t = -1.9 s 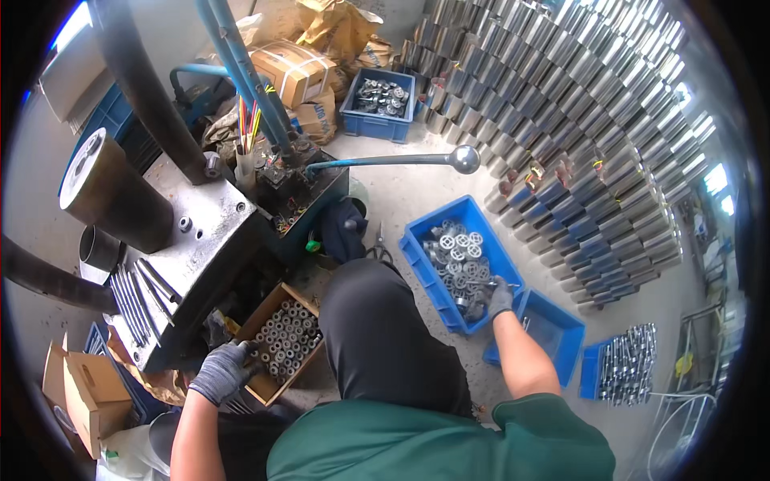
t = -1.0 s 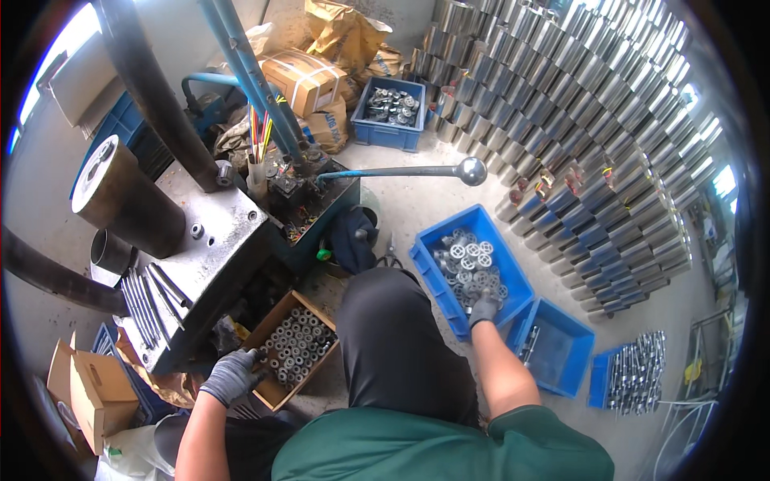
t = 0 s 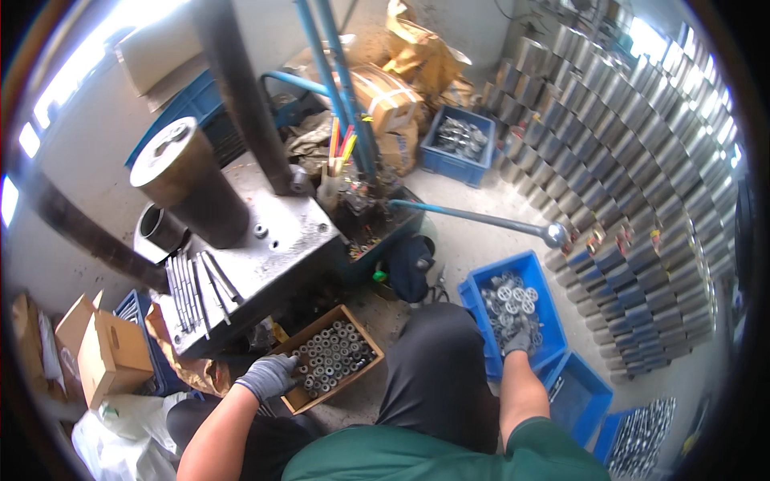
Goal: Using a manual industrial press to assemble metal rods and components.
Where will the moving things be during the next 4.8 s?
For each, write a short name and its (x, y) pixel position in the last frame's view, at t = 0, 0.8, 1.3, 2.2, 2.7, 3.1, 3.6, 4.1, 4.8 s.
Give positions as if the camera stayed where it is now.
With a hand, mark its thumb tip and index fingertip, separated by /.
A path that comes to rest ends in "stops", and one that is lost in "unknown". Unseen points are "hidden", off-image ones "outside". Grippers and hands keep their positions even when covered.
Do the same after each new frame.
blue press lever with ball knob: (475, 218) (475, 218) (475, 218) (459, 211) (452, 213) (449, 215) (448, 216) (455, 229) (456, 240)
dark steel sleeve tube: (223, 277) (223, 277) (223, 277) (223, 277) (197, 225) (142, 144) (163, 66) (165, 61) (166, 54)
steel shaft with bearing: hidden hidden (297, 281) (279, 288) (234, 280) (156, 179) (173, 107) (175, 104) (171, 99)
round spoked metal wheel: hidden (544, 270) (326, 299) (316, 310) (265, 315) hidden hidden hidden hidden
left hand: (300, 379)/(295, 364) (334, 360)/(332, 351) (333, 296)/(325, 280) (287, 287)/(297, 292) (250, 296)/(257, 285) (172, 174)/(168, 167) (186, 112)/(183, 114) (186, 108)/(188, 109) (181, 103)/(185, 107)
right hand: (522, 315)/(520, 316) (546, 242)/(545, 257) (329, 307)/(317, 280) (513, 251)/(497, 202) (501, 247)/(495, 237) (489, 257)/(480, 238) (487, 265)/(481, 242) (500, 298)/(500, 278) (505, 305)/(515, 297)

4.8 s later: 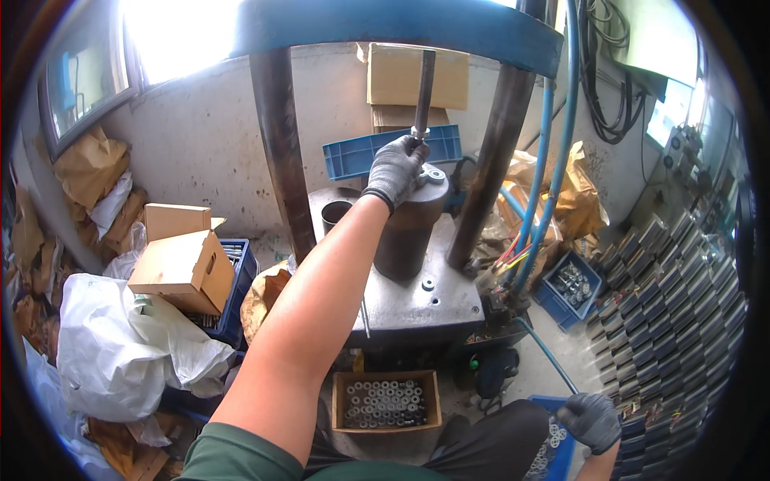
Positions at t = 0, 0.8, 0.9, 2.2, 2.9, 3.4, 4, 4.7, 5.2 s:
blue press lever with ball knob: (550, 358) (548, 358) (547, 358) (554, 352) (553, 351) (572, 312) (576, 291) (579, 301) (585, 352)
dark steel sleeve tube: (425, 91) (423, 95) (422, 94) (420, 102) (420, 111) stops
steel shaft with bearing: (419, 135) (417, 137) (416, 137) hidden hidden hidden (411, 165) (410, 158) (410, 158)
left hand: (428, 146)/(423, 149) (427, 148)/(420, 143) (426, 148)/(418, 143) (417, 136)/(422, 142) (415, 143)/(421, 147) (413, 140)/(419, 140) (392, 143)/(392, 124) (432, 317)/(432, 295) (428, 336)/(431, 318)
right hand: (560, 414)/(568, 412) (562, 419)/(562, 411) (562, 418)/(561, 410) (571, 402)/(571, 391) (572, 404)/(571, 395) (626, 259)/(626, 251) (612, 218)/(610, 212) (618, 240)/(618, 235) (549, 364)/(548, 347)

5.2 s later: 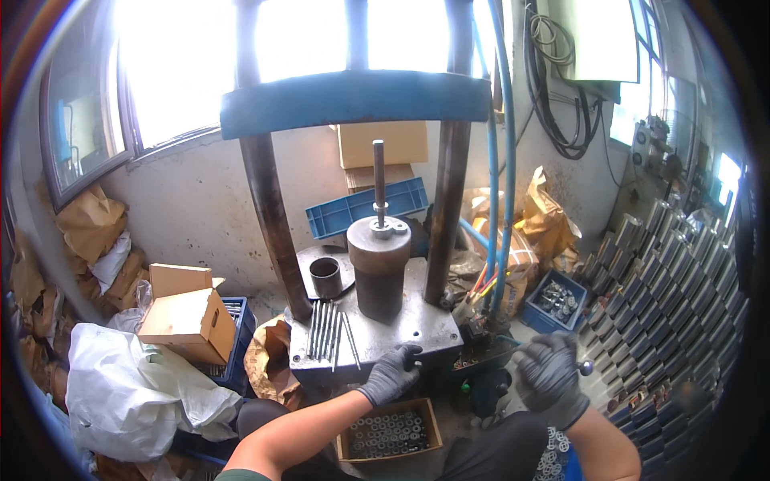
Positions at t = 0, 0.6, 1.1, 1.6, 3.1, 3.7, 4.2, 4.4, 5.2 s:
blue press lever with ball knob: (517, 344) (517, 344) (517, 344) (517, 344) (517, 344) (524, 342) (533, 346) (534, 350) (536, 358)
dark steel sleeve tube: (379, 173) (379, 173) (376, 174) (381, 176) (345, 177) (378, 151) (398, 147) stops
steel shaft with bearing: (380, 214) (380, 214) hidden hidden (389, 214) (395, 216) (401, 223) stops
small metal bushing: hidden hidden (415, 359) (420, 337) (401, 228) stops
left hand: (418, 365)/(418, 350) (426, 371)/(424, 343) (378, 200)/(369, 193) (390, 205)/(381, 203) (378, 188)/(377, 191) (397, 179)/(390, 185) (408, 179)/(400, 179) stops
right hand: (523, 369)/(519, 355) (423, 384)/(425, 372) (423, 367)/(421, 357) (423, 339)/(422, 332) (397, 228)/(399, 220) (541, 369)/(542, 356) (567, 375)/(562, 363) (565, 386)/(558, 377) (557, 407)/(554, 397)

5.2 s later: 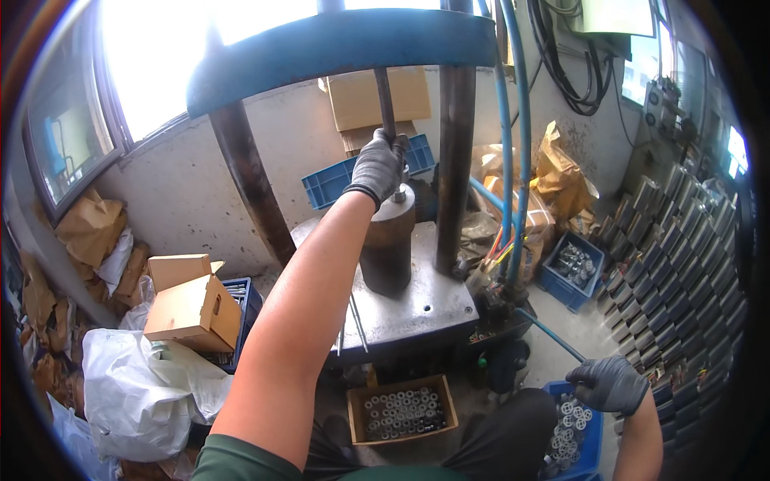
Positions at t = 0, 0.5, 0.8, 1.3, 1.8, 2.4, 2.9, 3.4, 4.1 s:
blue press lever with ball knob: (555, 337) (554, 343) (563, 318) (562, 311) (552, 338) (554, 341) (553, 340) (551, 338) (562, 280)
dark steel sleeve tube: (385, 105) (390, 105) (392, 105) (388, 104) (392, 104) (392, 105) (392, 106) (389, 107) (367, 110)
steel shaft with bearing: (397, 190) (398, 191) (399, 191) hidden hidden hidden hidden hidden (383, 183)
left hand: (405, 136)/(395, 142) (404, 138)/(395, 140) (406, 138)/(396, 140) (402, 139)/(392, 142) (405, 139)/(396, 141) (405, 141)/(397, 144) (405, 141)/(396, 145) (403, 143)/(393, 144) (385, 139)/(384, 143)
right hand: (576, 391)/(572, 379) (576, 400)/(573, 390) (599, 303)/(598, 292) (597, 290)/(592, 273) (572, 393)/(574, 388) (574, 398)/(573, 394) (575, 394)/(573, 382) (576, 393)/(572, 382) (578, 205)/(579, 206)

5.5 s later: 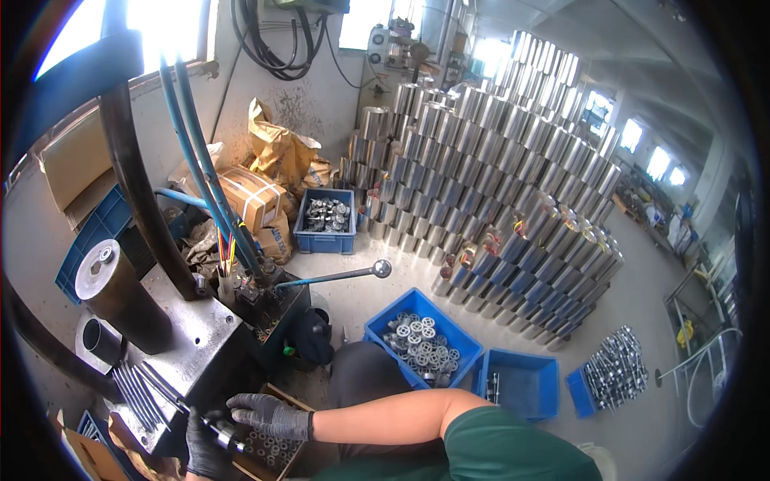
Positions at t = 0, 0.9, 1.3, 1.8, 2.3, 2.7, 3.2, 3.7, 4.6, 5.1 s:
steel shaft with bearing: (207, 422) (330, 355) (472, 368) (493, 394) hidden hidden hidden hidden hidden hidden
round spoked metal wheel: (229, 437) (361, 376) (478, 389) (493, 403) hidden hidden hidden hidden hidden hidden
left hand: (184, 404)/(210, 416) (233, 426)/(232, 410) (259, 445)/(260, 428) (263, 456)/(259, 439) (261, 430)/(252, 412) (206, 407)/(193, 399) (193, 392)/(181, 387) (226, 382)/(218, 380) (224, 401)/(219, 399) (205, 395)/(206, 397)
right hand: (233, 412)/(228, 405) (357, 347)/(321, 349) (478, 363)/(469, 375) (494, 383)/(498, 381) (391, 334)/(387, 337) (258, 387)/(247, 382) (300, 416)/(288, 414) (293, 444)/(279, 439) (311, 450)/(298, 445) (330, 456)/(317, 451)

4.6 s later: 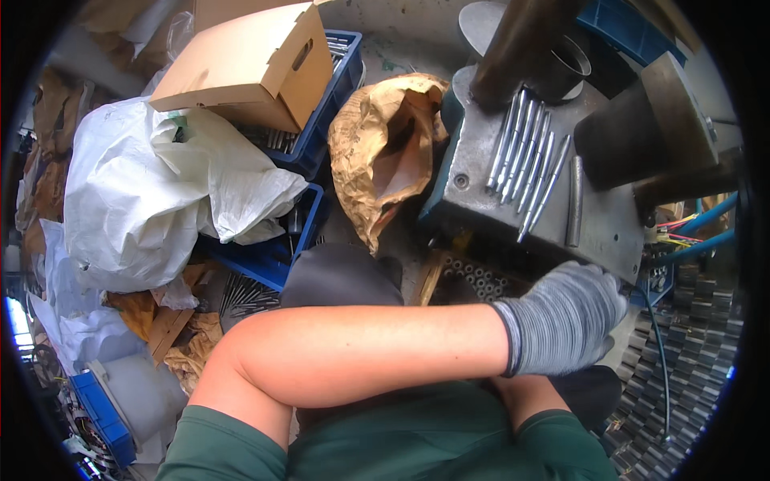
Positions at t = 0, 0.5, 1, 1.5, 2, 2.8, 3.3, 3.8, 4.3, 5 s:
left hand: (602, 342)/(590, 318) (609, 317)/(588, 297) (606, 329)/(593, 304) (602, 337)/(589, 312) (604, 347)/(598, 324) (609, 348)/(601, 322) (599, 360)/(590, 335) (593, 360)/(591, 340) (568, 257)/(561, 234) (536, 245)/(548, 235)
right hand: (443, 318)/(443, 300) (440, 338)/(440, 320) (443, 346)/(441, 330) (441, 351)/(437, 335) (437, 359)/(432, 344) (433, 368)/(428, 354) (445, 348)/(438, 333) (457, 327)/(449, 313) (513, 338)/(505, 321) (609, 227)/(613, 210)

